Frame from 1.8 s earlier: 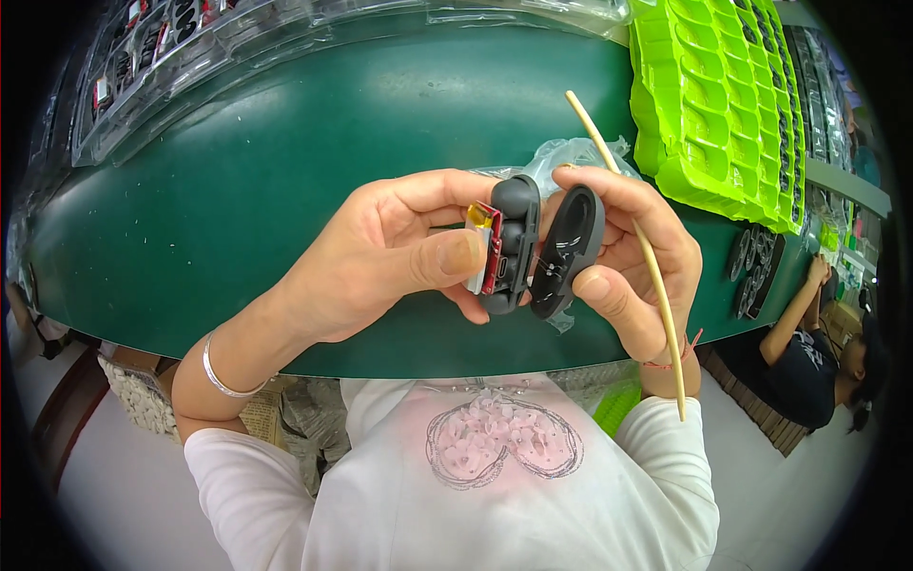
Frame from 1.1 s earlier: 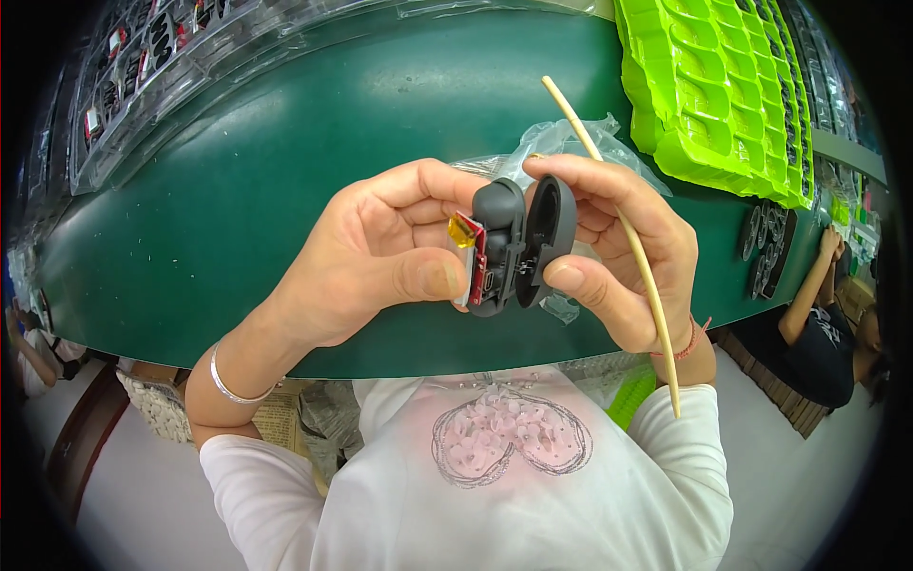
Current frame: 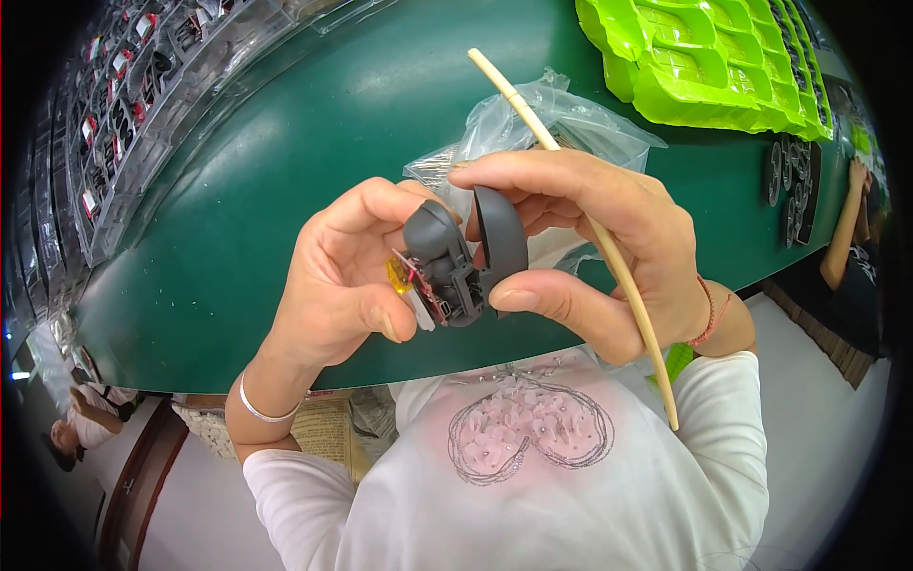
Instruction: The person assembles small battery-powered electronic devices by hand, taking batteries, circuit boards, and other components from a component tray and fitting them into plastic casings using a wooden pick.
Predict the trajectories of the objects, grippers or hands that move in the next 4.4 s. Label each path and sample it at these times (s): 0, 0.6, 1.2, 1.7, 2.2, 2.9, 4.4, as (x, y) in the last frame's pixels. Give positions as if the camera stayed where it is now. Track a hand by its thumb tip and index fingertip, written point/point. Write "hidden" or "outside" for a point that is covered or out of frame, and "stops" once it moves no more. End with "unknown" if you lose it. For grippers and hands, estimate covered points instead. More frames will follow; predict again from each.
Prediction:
earbud case body with circuit board and battery: (439, 266) (442, 271) (450, 284) (449, 303) (448, 289) (399, 233) (459, 276)
dark oval case lid: hidden (496, 240) (479, 250) (454, 262) (449, 254) (391, 192) (454, 234)
wooden pick: hidden (595, 228) (581, 234) (586, 254) (578, 242) (568, 197) (648, 236)
left hand: (389, 352)/(430, 216) (417, 372)/(424, 229) (454, 353)/(411, 252) (468, 405)/(429, 222) (474, 330)/(438, 221) (434, 263)/(371, 170) (493, 312)/(441, 213)

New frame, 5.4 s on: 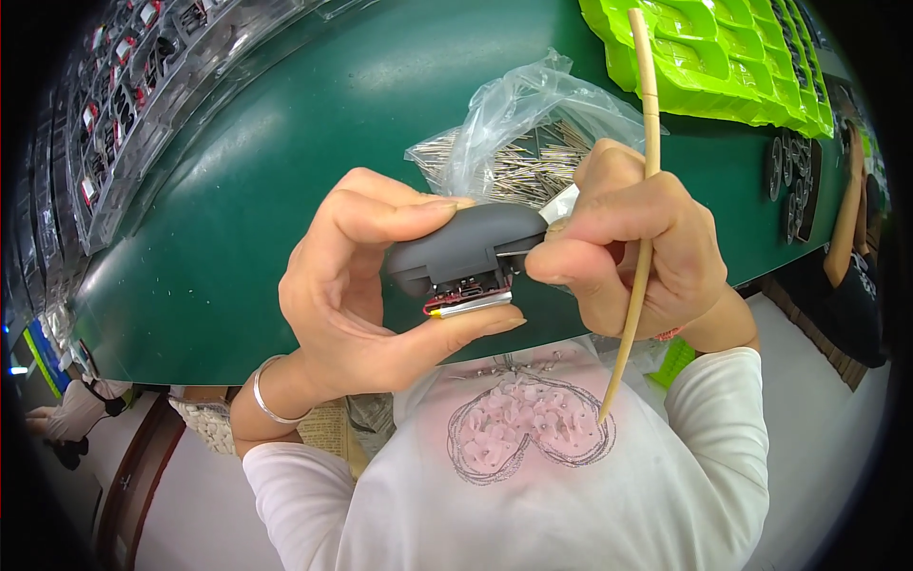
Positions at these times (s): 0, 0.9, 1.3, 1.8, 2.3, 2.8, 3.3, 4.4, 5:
earbud case body with circuit board and battery: (465, 281) (464, 289) (449, 273) (420, 273) (407, 264) (408, 258) (415, 246) (422, 265) (425, 264)
dark oval case lid: (465, 238) (462, 244) (448, 226) (415, 222) (398, 212) (400, 208) (407, 204) (409, 215) (413, 215)
wooden pick: (649, 217) (643, 208) (651, 206) (660, 137) (633, 140) (616, 131) (633, 127) (581, 135) (581, 134)
thin metal hinge pin: (516, 254) (509, 258) (502, 229) (476, 214) (466, 201) (464, 196) (459, 192) (465, 211) (468, 207)
left hand: (496, 333)/(453, 213) (496, 335)/(452, 216) (490, 327)/(430, 203) (466, 335)/(396, 197) (462, 324)/(376, 184) (459, 309)/(378, 182) (458, 288)/(388, 183) (456, 296)/(375, 193) (456, 291)/(375, 190)
right hand: (516, 266)/(573, 236) (508, 259)/(562, 229) (684, 338)/(557, 77) (701, 115)/(610, 120) (674, 116)/(604, 123) (660, 121)/(600, 119) (641, 138)/(587, 129) (617, 110)/(557, 121) (615, 110)/(556, 121)

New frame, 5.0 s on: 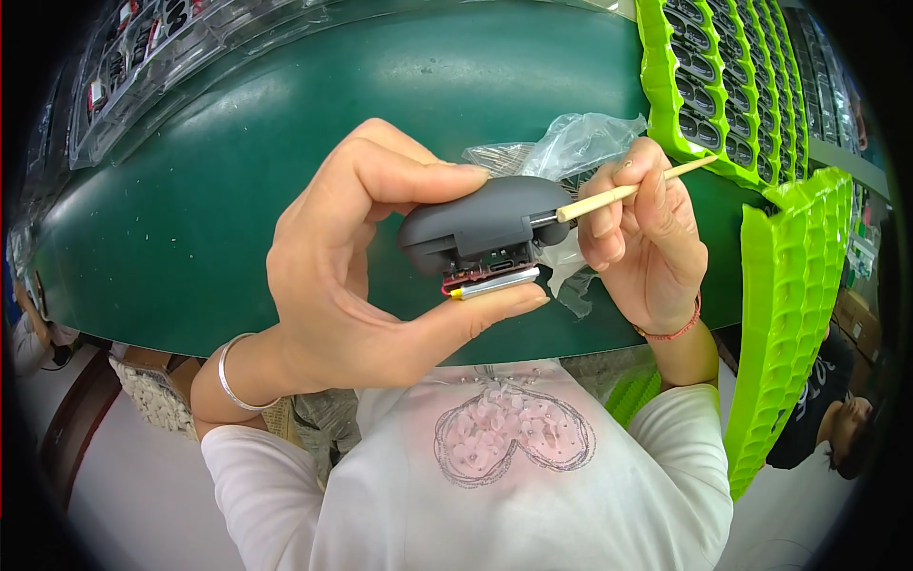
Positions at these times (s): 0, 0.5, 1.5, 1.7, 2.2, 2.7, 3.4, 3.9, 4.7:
earbud case body with circuit board and battery: (486, 264) (490, 269) (489, 273) (493, 272) (494, 284) (497, 287) (491, 265) (488, 287) (488, 292)
dark oval case lid: (485, 214) (487, 218) (486, 223) (491, 225) (496, 236) (507, 241) (494, 219) (505, 239) (507, 249)
wooden pick: (641, 184) (641, 179) (649, 187) (658, 193) (658, 212) (698, 175) (621, 271) (610, 270) (605, 272)
left hand: (497, 296)/(468, 180) (493, 298)/(467, 182) (486, 300)/(468, 192) (489, 298)/(478, 194) (503, 327)/(490, 202) (511, 350)/(506, 209) (494, 280)/(479, 179) (501, 284)/(504, 228) (499, 272)/(511, 253)
right hand: (670, 172)/(627, 168) (672, 166)/(626, 173) (671, 174)/(629, 181) (677, 193)/(640, 189) (672, 219)/(639, 204) (724, 176)/(683, 151) (550, 268)/(543, 250) (515, 302)/(537, 252) (516, 300)/(523, 245)

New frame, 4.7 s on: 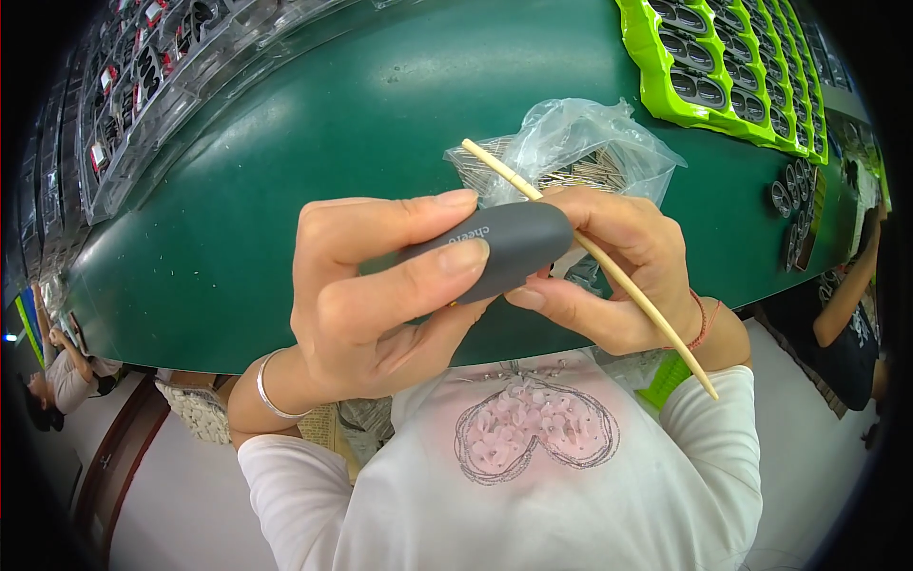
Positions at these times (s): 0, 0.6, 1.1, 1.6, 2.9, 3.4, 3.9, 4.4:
earbud case body with circuit board and battery: (478, 293) (482, 295) (483, 286) (530, 273) (525, 198) (87, 73) (94, 132) (194, 36)
dark oval case lid: (492, 247) (492, 242) (482, 234) (519, 226) (491, 167) hidden (77, 143) (163, 59)
wooden pick: (603, 258) (607, 262) (609, 262) (625, 257) (648, 235) (645, 251) (635, 238) (644, 246)
left hand: (493, 269)/(474, 258) (474, 281)/(463, 236) (475, 288)/(443, 212) (497, 310)/(466, 215) (492, 221)/(547, 93) unknown
right hand: (513, 296)/(511, 240) (519, 303)/(527, 252) (520, 302)/(530, 255) (533, 278)/(545, 227) (560, 233)/(567, 171) (571, 242)/(569, 195) (569, 213)/(559, 172) (577, 202)/(563, 177)

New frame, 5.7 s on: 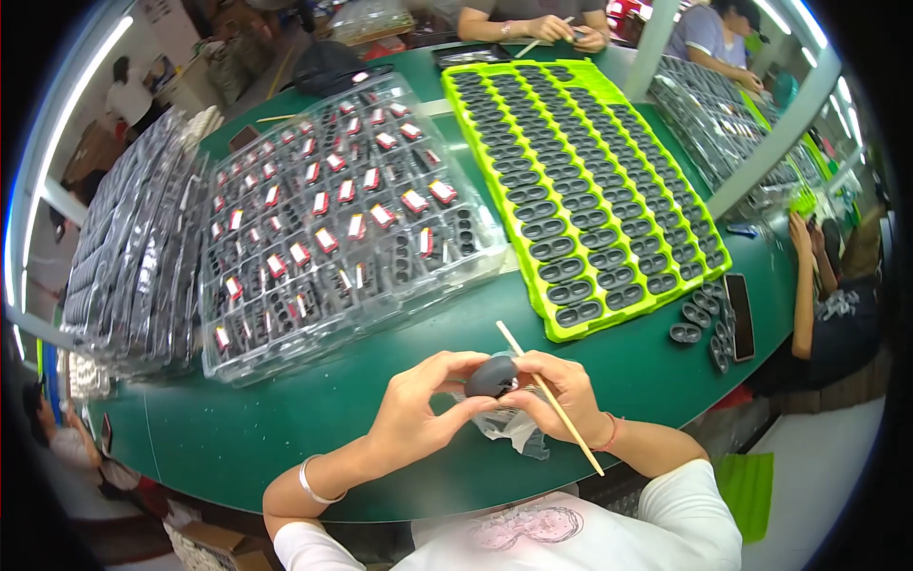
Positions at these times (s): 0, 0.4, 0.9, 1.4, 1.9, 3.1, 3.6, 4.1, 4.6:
earbud case body with circuit board and battery: (506, 385) (494, 386) (502, 387) (521, 377) (518, 365) (564, 311) (575, 289) hidden hidden
dark oval case lid: (491, 377) (483, 375) (490, 378) (512, 365) (515, 352) (570, 297) (587, 280) (555, 322) (599, 267)
wooden pick: (551, 397) (550, 401) (548, 396) (562, 386) (565, 372) (613, 328) (628, 321) (602, 349) (639, 307)
left hand: (492, 403)/(490, 360) (482, 403)/(479, 359) (482, 404)/(478, 369) (444, 415)/(412, 429) (439, 407)/(415, 420) (457, 409)/(428, 419) (459, 410)/(431, 416) (463, 403)/(438, 412) (462, 405)/(437, 410)
right hand: (510, 397)/(508, 369) (504, 398)/(505, 373) (503, 397)/(502, 362) (511, 392)/(517, 355) (515, 378)/(524, 338) (571, 314)/(585, 280) (588, 298)/(603, 268) (567, 335)/(573, 304) (611, 281)/(618, 258)

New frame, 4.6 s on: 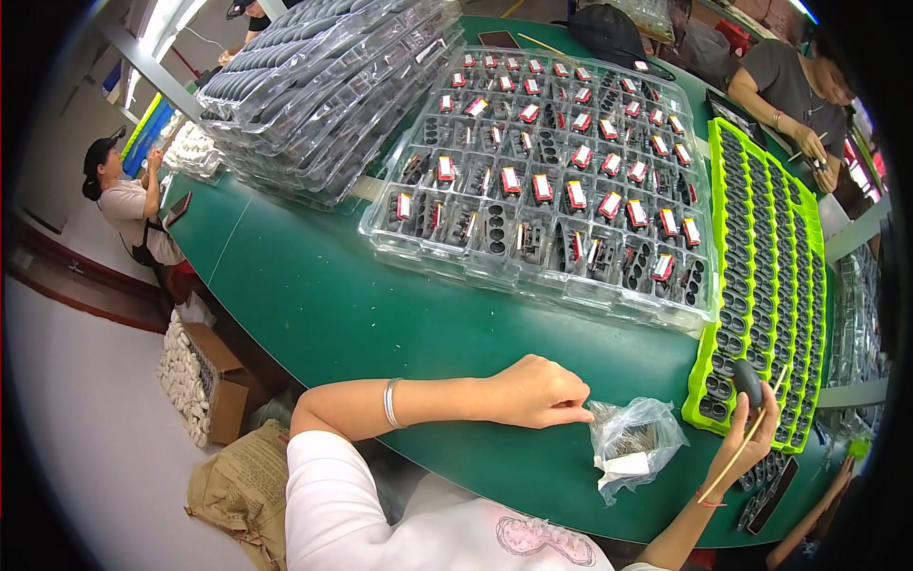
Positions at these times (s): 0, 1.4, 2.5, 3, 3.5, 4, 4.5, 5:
dark oval case lid: (746, 383) (736, 282) hidden hidden hidden hidden hidden hidden
wooden pick: (747, 435) (757, 329) (674, 446) (676, 450) (664, 450) (657, 458) (740, 444) (719, 441)
earbud case body with circuit board and battery: (404, 207) (404, 207) (404, 207) (392, 193) (614, 397) (602, 404) (591, 392) (590, 389)
left hand: (587, 420)/(561, 409) (574, 420)/(557, 412) (418, 215)/(399, 221) (393, 199)/(375, 198) (613, 394)/(610, 383) (604, 426)/(603, 392) (594, 400)/(599, 380) (593, 397)/(599, 378)
right hand: (747, 401)/(762, 386) (739, 295)/(748, 288) (664, 415)/(670, 403) (668, 417)/(673, 405) (643, 429)/(654, 412) (631, 448)/(644, 426) (731, 411)/(738, 407) (702, 429)/(724, 408)

